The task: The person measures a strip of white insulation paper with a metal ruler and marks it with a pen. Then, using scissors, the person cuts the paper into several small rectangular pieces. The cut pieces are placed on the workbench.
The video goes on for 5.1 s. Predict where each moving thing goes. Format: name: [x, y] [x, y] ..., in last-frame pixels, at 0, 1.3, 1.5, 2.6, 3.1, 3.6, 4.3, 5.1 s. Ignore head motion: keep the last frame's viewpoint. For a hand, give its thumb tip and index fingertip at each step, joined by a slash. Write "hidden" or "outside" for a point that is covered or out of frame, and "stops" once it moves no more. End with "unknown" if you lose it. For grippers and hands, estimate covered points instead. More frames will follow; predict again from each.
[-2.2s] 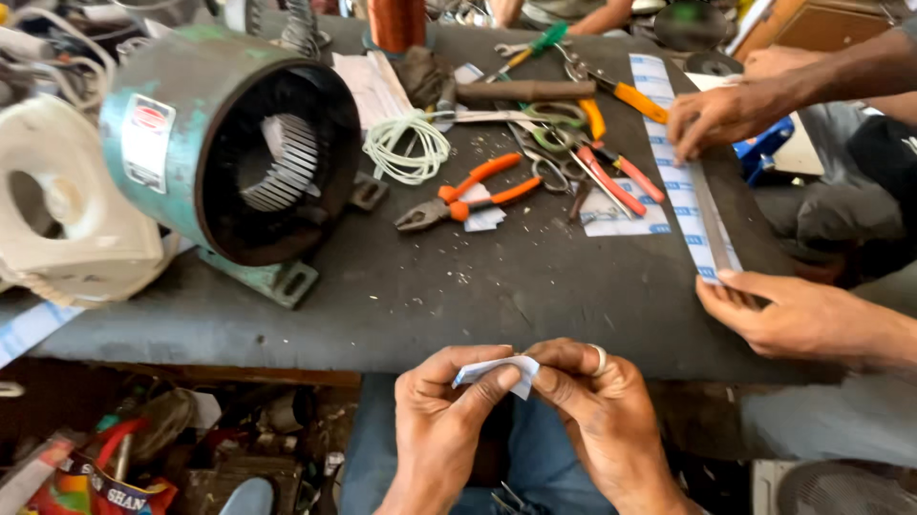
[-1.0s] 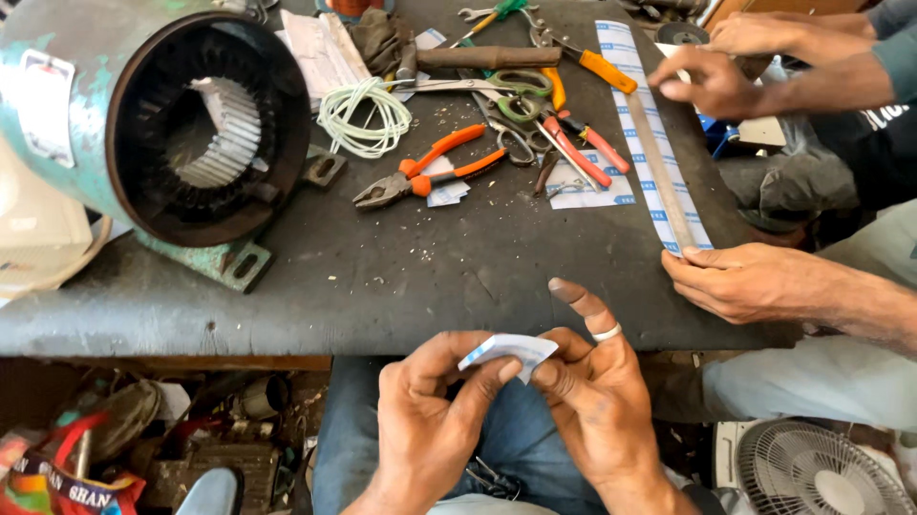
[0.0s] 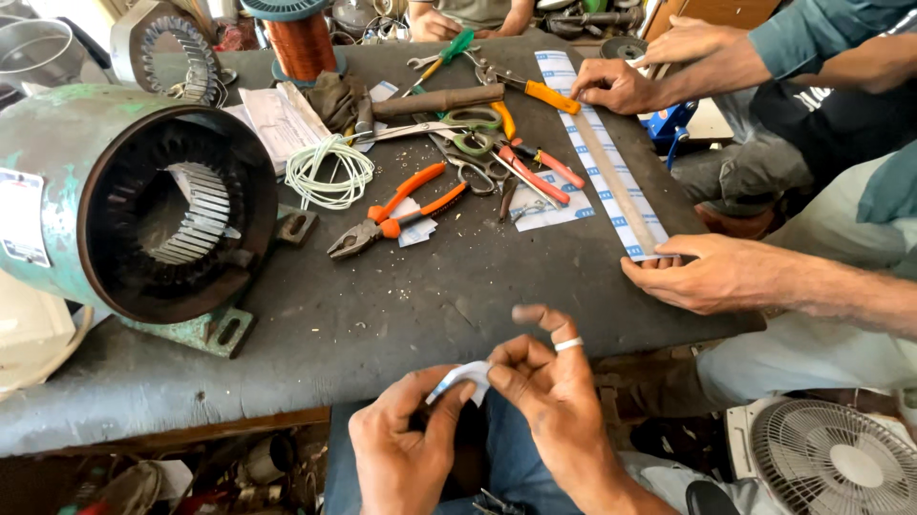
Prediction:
small white and blue insulation paper piece: [461, 381] [424, 333] [413, 312] hidden hidden [404, 321] [386, 350] [390, 342]
steel open-ended wrench: [447, 63] [447, 63] [447, 63] [447, 63] [445, 65] [460, 143] [495, 321] [430, 323]
left hand: [467, 386]/[460, 374] [419, 340]/[412, 326] [410, 329]/[408, 325] unknown
right hand: [499, 371]/[521, 318] [473, 347]/[475, 312] [509, 200]/[509, 187] [426, 47]/[411, 35] [433, 76]/[421, 61] [409, 70]/[408, 52] [473, 334]/[458, 305] [412, 320]/[391, 298]

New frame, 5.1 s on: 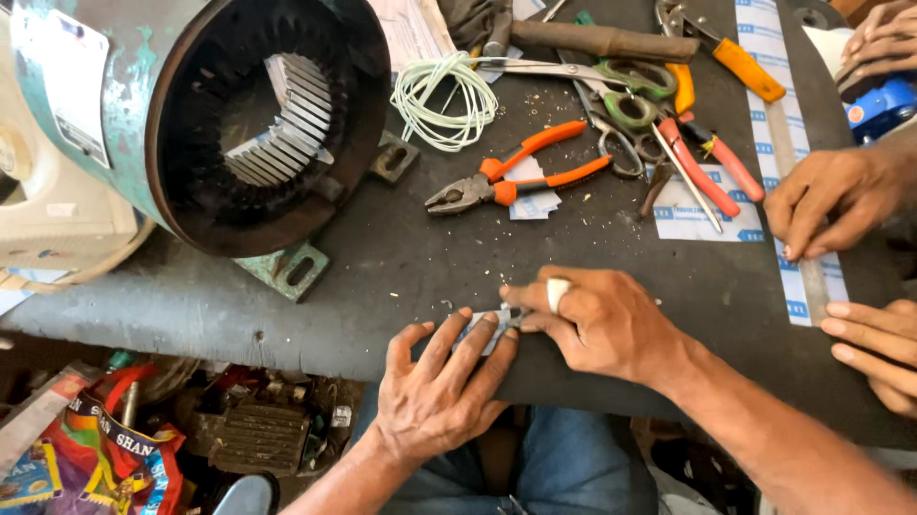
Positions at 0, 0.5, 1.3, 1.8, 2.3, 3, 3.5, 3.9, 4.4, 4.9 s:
small white and blue insulation paper piece: [484, 329] [484, 329] [484, 361] [384, 321] [529, 328] [529, 328] [524, 294] [514, 345] [504, 331] [506, 328]
steel open-ended wrench: [537, 319] [544, 345] [658, 319] [484, 290] [710, 198] [661, 308] [669, 315] [624, 320] [565, 315] [558, 336]
left hand: [499, 389]/[508, 330] [505, 400]/[495, 342] [470, 402]/[493, 375] [398, 334]/[362, 329] [478, 345]/[548, 305] [575, 324]/[526, 267] [529, 298]/[521, 273] [501, 368]/[531, 342] [503, 396]/[527, 333] [503, 371]/[517, 342]
right hand: [524, 315]/[505, 283] [528, 357]/[503, 322] [616, 330]/[633, 280] [452, 304]/[454, 283] [656, 223]/[678, 170] [639, 298]/[657, 272] [647, 306]/[659, 274] [607, 329]/[597, 291] [547, 321]/[537, 288] [543, 338]/[524, 309]

